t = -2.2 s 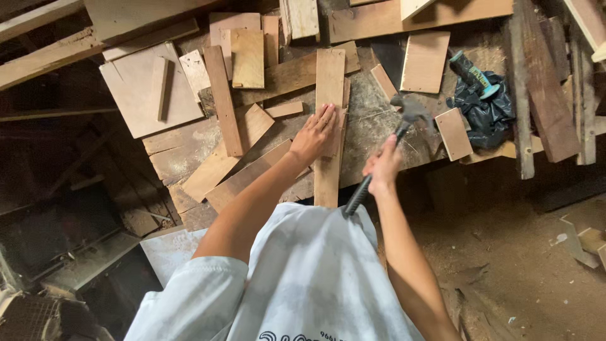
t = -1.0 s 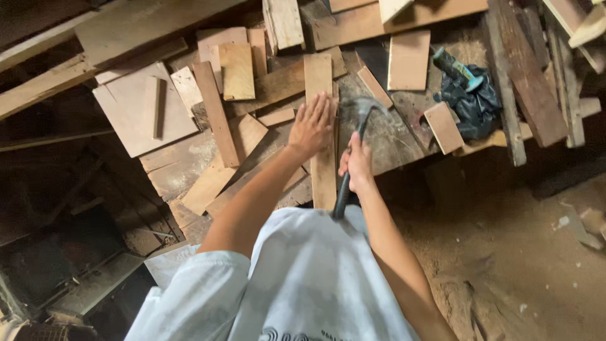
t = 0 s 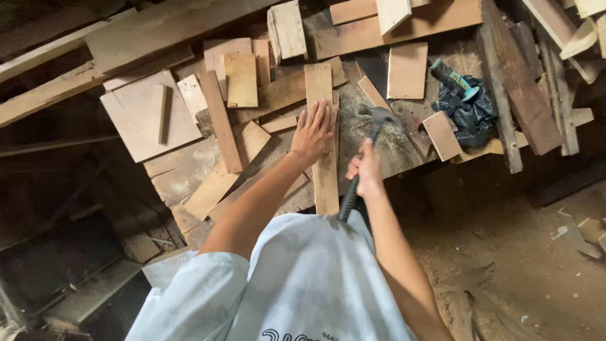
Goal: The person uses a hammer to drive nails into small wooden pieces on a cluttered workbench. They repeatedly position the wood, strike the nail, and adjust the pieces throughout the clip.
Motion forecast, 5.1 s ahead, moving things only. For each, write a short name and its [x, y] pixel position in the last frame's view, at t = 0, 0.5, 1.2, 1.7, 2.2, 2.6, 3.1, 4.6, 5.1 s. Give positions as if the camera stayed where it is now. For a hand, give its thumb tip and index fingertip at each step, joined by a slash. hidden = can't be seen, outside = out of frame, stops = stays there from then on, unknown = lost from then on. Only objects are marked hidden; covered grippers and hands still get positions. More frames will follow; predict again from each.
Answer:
claw hammer with black grip: [366, 152] [380, 165] [368, 149] [363, 142] [416, 168] [387, 163] [412, 159] [378, 179] [380, 179]
long pale wooden plank: [322, 138] [312, 136] [301, 125] [301, 133] [333, 129] [330, 129] [307, 126] [309, 142] [317, 144]
small reddish wooden block: [325, 127] [337, 125] [337, 125] [337, 120] [389, 145] [361, 143] [384, 141] [334, 129] [336, 133]
left hand: [329, 136]/[325, 111] [323, 133]/[305, 111] [316, 140]/[293, 107] [316, 145]/[294, 119] [343, 147]/[334, 120] [327, 142]/[319, 137] [311, 131]/[310, 134] [348, 155]/[351, 134] [348, 151]/[314, 111]
right hand: [368, 142]/[360, 154] [381, 156]/[374, 166] [348, 142]/[364, 145] [350, 132]/[360, 134] [405, 161]/[411, 163] [378, 155]/[384, 156] [402, 153]/[409, 155] [368, 173]/[371, 178] [368, 173]/[371, 177]

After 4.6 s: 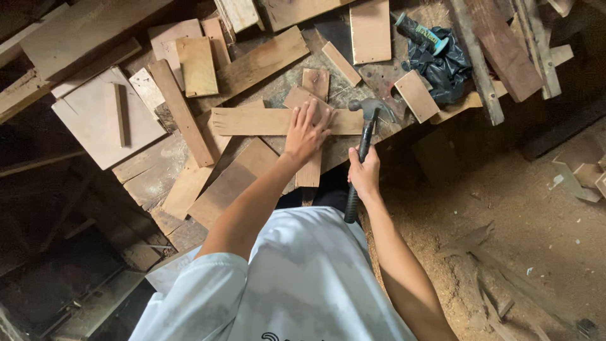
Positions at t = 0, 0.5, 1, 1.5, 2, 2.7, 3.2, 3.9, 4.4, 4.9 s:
claw hammer with black grip: [363, 152] [364, 151] [363, 148] [364, 147] [365, 148] [361, 137] [366, 127] [366, 141] [365, 147] [378, 154]
small reddish wooden block: [309, 104] [311, 108] [318, 112] [320, 112] [319, 118] stops
left hand: [330, 130]/[329, 108] [328, 126]/[286, 89] [332, 140]/[333, 116] [331, 137]/[331, 125] [330, 130]/[332, 113] [325, 137]/[332, 118] [325, 138]/[332, 119] [323, 135]/[332, 118] [322, 133]/[332, 118] [323, 143]/[326, 119]
right hand: [351, 147]/[355, 151] [351, 147]/[355, 150] [353, 142]/[355, 150] [354, 144]/[359, 152] [355, 144]/[360, 152] [357, 130]/[362, 134] [357, 132]/[364, 134] [356, 140]/[363, 141] [357, 148]/[362, 151] [368, 156]/[379, 151]

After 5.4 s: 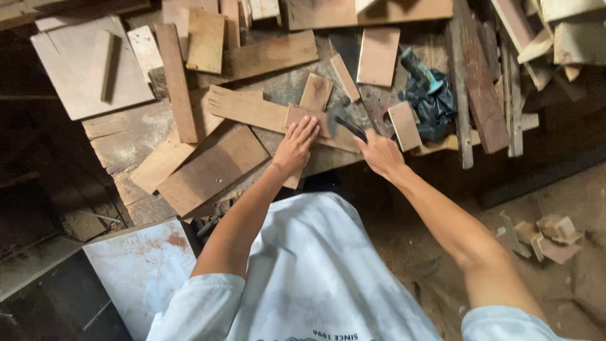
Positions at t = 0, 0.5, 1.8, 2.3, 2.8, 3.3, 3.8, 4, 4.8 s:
claw hammer with black grip: [364, 137] [360, 158] [385, 149] [372, 166] [372, 152] [376, 144] [380, 148] [376, 154] [353, 153]
left hand: [307, 152]/[318, 127] [308, 150]/[318, 125] [322, 133]/[328, 116] [318, 142]/[329, 127] [315, 144]/[326, 130] [314, 144]/[327, 130] [315, 143]/[328, 128] [318, 141]/[330, 128] [322, 135]/[332, 119]
right hand: [356, 144]/[369, 141] [351, 160]/[363, 153] [374, 144]/[375, 155] [355, 169]/[373, 162] [358, 157]/[374, 149] [362, 150]/[378, 143] [365, 142]/[372, 150] [365, 150]/[368, 154] [346, 152]/[353, 155]

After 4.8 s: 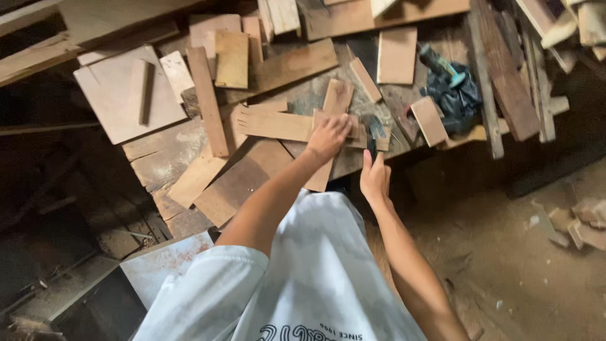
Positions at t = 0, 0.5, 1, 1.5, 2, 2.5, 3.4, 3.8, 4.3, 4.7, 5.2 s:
claw hammer with black grip: [372, 156] [378, 166] [379, 173] [386, 179] [361, 163] [351, 167] [346, 165] [357, 159] [369, 174] [367, 178] [359, 171]
long pale wooden plank: [312, 129] [306, 134] [315, 140] [308, 144] [308, 144] [308, 144] [308, 144] [308, 144] [302, 143] [308, 143] [309, 143]
small reddish wooden block: [335, 126] [334, 132] [336, 138] [324, 122] [309, 111] [312, 116] [311, 119] [307, 120] [320, 140] [324, 141] [325, 140]
left hand: [340, 142]/[349, 125] [339, 146]/[347, 132] [343, 151]/[349, 135] [336, 143]/[340, 139] [312, 128]/[319, 128] [314, 129]/[316, 129] [315, 130]/[316, 130] [316, 133]/[323, 128] [330, 160]/[340, 142] stops
right hand: [366, 156]/[372, 158] [373, 163]/[375, 165] [373, 162]/[373, 168] [380, 170]/[379, 181] [353, 157]/[356, 158] [344, 157]/[352, 157] [341, 157]/[350, 156] [350, 153]/[356, 155] [365, 167]/[368, 174] [361, 167]/[364, 172] [352, 165]/[361, 162]

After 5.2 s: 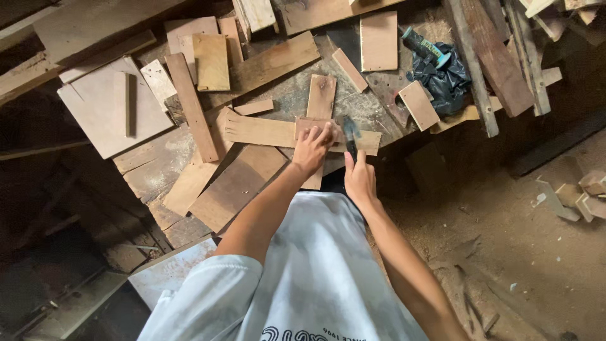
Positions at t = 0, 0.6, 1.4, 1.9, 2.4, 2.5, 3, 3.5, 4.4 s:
claw hammer with black grip: [355, 159] [364, 159] [370, 165] [374, 167] [372, 171] [360, 171] [355, 148] [357, 154] [362, 148]
long pale wooden plank: [301, 135] [296, 134] [305, 145] [309, 152] [311, 149] [309, 151] [306, 132] stops
small reddish wooden block: [318, 131] [319, 131] [319, 136] [316, 124] [313, 121] [305, 130] [293, 123] stops
left hand: [324, 152]/[335, 134] [325, 149]/[337, 132] [336, 144]/[335, 132] [327, 147]/[334, 125] [324, 146]/[334, 131] [319, 149]/[327, 136] [310, 145]/[318, 131] [311, 148]/[315, 139] [307, 148]/[315, 135]
right hand: [346, 153]/[356, 150] [356, 154]/[365, 147] [367, 161]/[364, 169] [367, 159]/[370, 166] [357, 168]/[366, 168] [348, 167]/[354, 169] [341, 145]/[348, 147] [345, 157]/[354, 149] [344, 154]/[351, 140]

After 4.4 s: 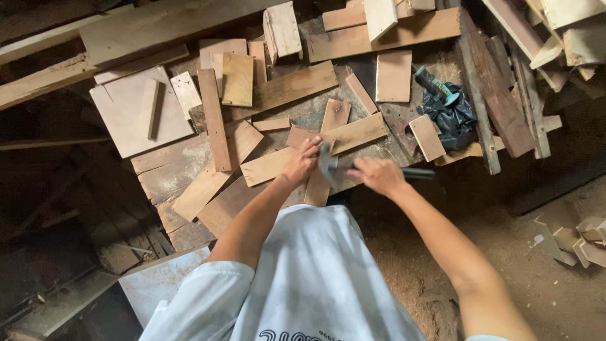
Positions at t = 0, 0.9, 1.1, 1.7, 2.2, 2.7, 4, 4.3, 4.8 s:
claw hammer with black grip: [367, 170] [364, 158] [365, 139] [358, 142] [374, 151] [363, 154] [356, 160] [356, 160] [368, 171]
long pale wooden plank: [314, 150] [314, 147] [315, 147] [309, 155] [313, 133] [313, 140] [310, 144] stops
small reddish wooden block: [302, 138] [305, 138] [307, 139] [325, 148] [345, 155] [334, 140] [324, 142] stops
left hand: [313, 165]/[322, 154] [315, 161]/[327, 151] [321, 161]/[326, 150] [339, 156]/[340, 144] [351, 166]/[350, 153] [340, 153]/[340, 139] [333, 157]/[341, 140] [332, 157]/[342, 139] [330, 161]/[339, 145]
right hand: [350, 174]/[357, 162] [350, 160]/[363, 153] [346, 152]/[363, 123] [345, 159]/[359, 130] [353, 168]/[372, 147] [347, 159]/[360, 143] [351, 155]/[356, 160] [351, 155]/[357, 160] [363, 165]/[369, 162]

